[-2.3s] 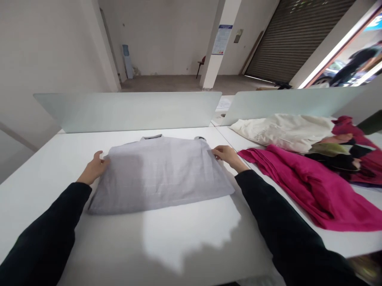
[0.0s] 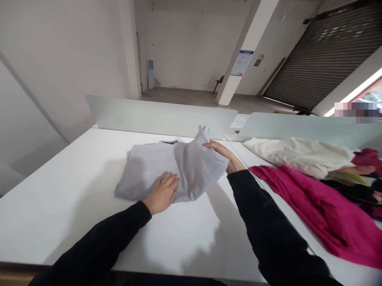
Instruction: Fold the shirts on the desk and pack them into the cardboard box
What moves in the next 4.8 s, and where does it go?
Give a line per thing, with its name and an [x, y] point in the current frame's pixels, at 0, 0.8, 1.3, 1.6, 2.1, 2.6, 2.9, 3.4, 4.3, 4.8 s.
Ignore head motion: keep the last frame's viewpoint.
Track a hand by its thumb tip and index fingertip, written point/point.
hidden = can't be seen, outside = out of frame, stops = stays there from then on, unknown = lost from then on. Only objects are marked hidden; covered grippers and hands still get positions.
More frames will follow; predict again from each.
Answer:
light grey shirt: hidden [147, 173] [150, 173] [152, 171] [158, 186] [155, 192] [152, 193] [158, 189] [151, 213] outside
left hand: [176, 189]/[179, 178] [129, 185]/[125, 177] [119, 188]/[122, 194] [136, 182]/[136, 174] [134, 184]/[136, 179] [125, 192]/[122, 192] [121, 194]/[123, 201] [114, 205]/[108, 196] [113, 248]/[117, 211] unknown

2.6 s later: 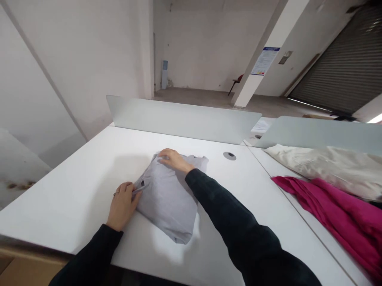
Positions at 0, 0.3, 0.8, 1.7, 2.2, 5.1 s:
light grey shirt: [169, 194] [165, 194] [171, 190] [166, 215] outside hidden
left hand: [140, 190]/[137, 190] [136, 192]/[137, 199] [131, 203]/[124, 193] [130, 246]/[133, 209] unknown
right hand: [161, 159]/[159, 154] [164, 154]/[161, 153] [186, 156]/[189, 155] [189, 200]/[183, 188] [24, 276]/[18, 255] unknown

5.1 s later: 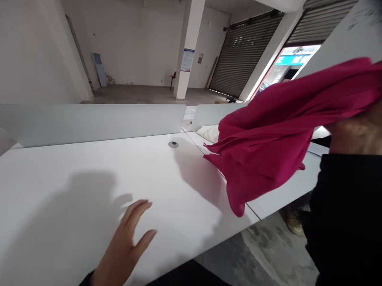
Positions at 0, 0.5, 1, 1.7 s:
bright pink buttoned shirt: hidden [313, 167] [247, 247] [232, 196]
left hand: [148, 226]/[149, 205] [211, 162]/[212, 162] [173, 32]/[186, 55] [187, 217]/[197, 199]

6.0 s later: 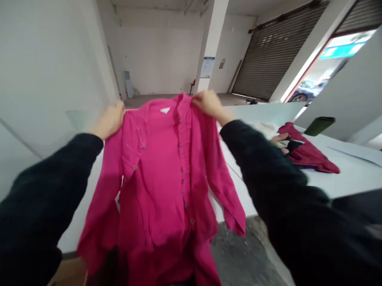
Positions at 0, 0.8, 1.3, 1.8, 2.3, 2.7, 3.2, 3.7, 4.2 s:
bright pink buttoned shirt: [164, 191] [159, 185] [158, 183] [156, 183] [156, 188] [156, 188] [157, 187] stops
left hand: [122, 109]/[117, 107] [133, 133]/[132, 134] [132, 135]/[132, 135] [130, 136]/[130, 136] [126, 143]/[124, 143] [113, 202]/[111, 205] [112, 224]/[111, 221] [139, 205]/[144, 201] [131, 208]/[137, 204]
right hand: [190, 96]/[194, 100] [171, 131]/[172, 133] [168, 133]/[168, 135] [166, 135]/[167, 135] [173, 160]/[170, 158] [196, 201]/[190, 194] [146, 264]/[141, 268] [141, 251]/[140, 230] [135, 238]/[131, 213]

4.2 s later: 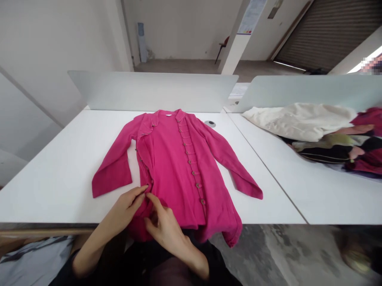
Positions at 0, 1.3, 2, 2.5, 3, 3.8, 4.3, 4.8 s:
bright pink buttoned shirt: [173, 168] [174, 167] [175, 170] [175, 168] [179, 164] [177, 174] [177, 174] [181, 168]
left hand: [145, 193]/[150, 187] [131, 175]/[130, 167] [161, 120]/[161, 123] [160, 106]/[162, 109] [163, 118]/[164, 115] [127, 184]/[122, 173] [131, 181]/[130, 168] [190, 158]/[189, 152]
right hand: [148, 221]/[144, 196] [173, 241]/[172, 242] unknown

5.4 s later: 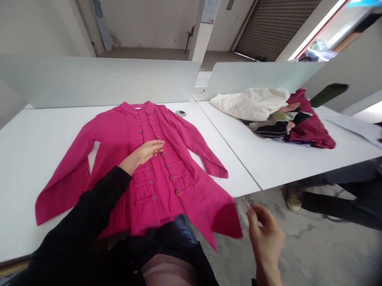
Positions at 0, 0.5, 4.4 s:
right hand: [251, 211]/[250, 211] [198, 220]/[196, 221] unknown

